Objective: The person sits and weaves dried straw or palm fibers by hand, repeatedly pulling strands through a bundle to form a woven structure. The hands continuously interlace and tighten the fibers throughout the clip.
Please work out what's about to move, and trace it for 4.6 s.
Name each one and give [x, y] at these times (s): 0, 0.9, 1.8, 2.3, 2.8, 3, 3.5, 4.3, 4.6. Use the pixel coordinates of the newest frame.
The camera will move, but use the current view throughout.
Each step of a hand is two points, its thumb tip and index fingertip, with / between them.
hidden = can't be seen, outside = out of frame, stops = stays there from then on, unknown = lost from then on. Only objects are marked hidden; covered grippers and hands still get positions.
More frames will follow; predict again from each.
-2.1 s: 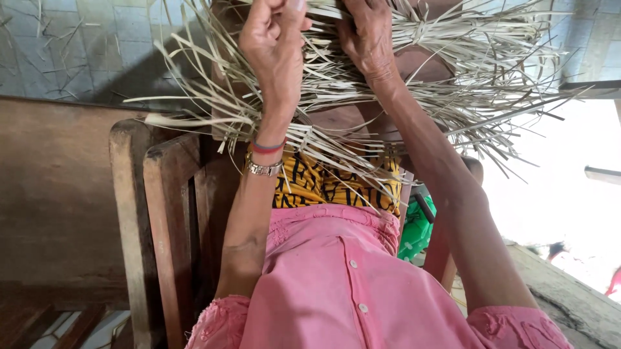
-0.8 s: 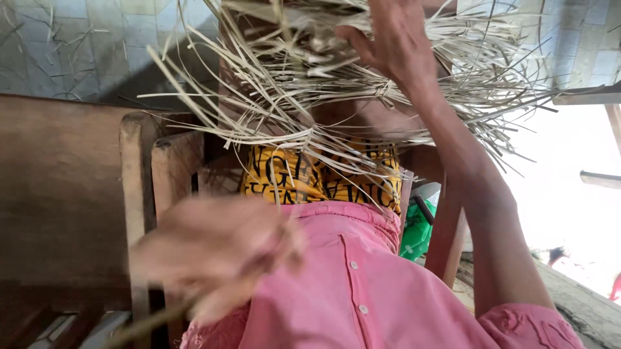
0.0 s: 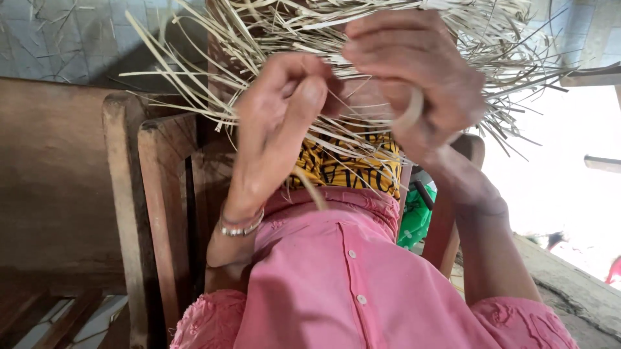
partly woven palm fiber piece: [325, 131] [325, 131] [325, 131] [325, 131] [325, 131] [325, 131] [304, 121] [303, 101] [301, 103]
single long palm strip: [374, 82] [350, 55] [194, 161] [144, 170] [161, 242] [242, 168] [281, 123] hidden hidden
tied bundle of palm strips: [432, 6] [432, 6] outside [501, 21] hidden hidden hidden hidden hidden
left hand: [317, 90]/[329, 74] [334, 84]/[328, 116] [23, 289]/[48, 264] [271, 182]/[280, 185] [192, 213]/[193, 221] [225, 169]/[173, 142] [297, 136]/[284, 133] [291, 116]/[289, 114] [293, 111]/[292, 113]
right hand: [379, 86]/[354, 65] [371, 54]/[344, 58] outside [315, 149]/[290, 141] [368, 186]/[345, 191] [330, 150]/[328, 153] [319, 113]/[320, 117] [305, 91]/[300, 88] [298, 105]/[293, 100]

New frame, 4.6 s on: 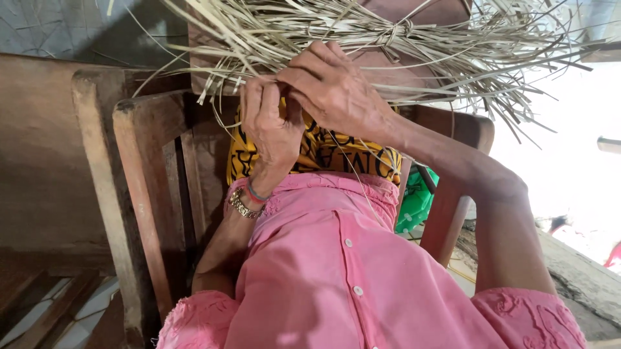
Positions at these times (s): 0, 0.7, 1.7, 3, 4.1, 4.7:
partly woven palm fiber piece: [281, 81] [298, 78] [313, 73] [311, 65] stops
left hand: [285, 89]/[283, 91] [287, 72]/[288, 77] [310, 72]/[300, 68] [301, 59]/[301, 61] [302, 71]/[309, 62] [308, 60]/[307, 61]
right hand: [288, 82]/[283, 77] [307, 97]/[313, 96] [318, 76]/[314, 76] [329, 60]/[328, 67] [321, 59]/[320, 53] [333, 61]/[336, 50]

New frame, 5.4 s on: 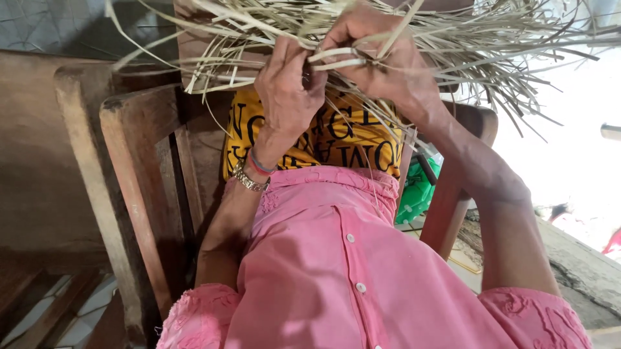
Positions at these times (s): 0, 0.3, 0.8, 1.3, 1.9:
partly woven palm fiber piece: [310, 56] [310, 56] [307, 53] [313, 58] [298, 49]
left hand: [322, 62]/[310, 62] [306, 57]/[311, 63] [306, 44]/[304, 52] [309, 48]/[303, 64] [287, 35]/[280, 49]
right hand: [323, 55]/[325, 53] [333, 41]/[336, 44] [413, 32]/[411, 45] [392, 111]/[391, 73] [321, 72]/[328, 57]

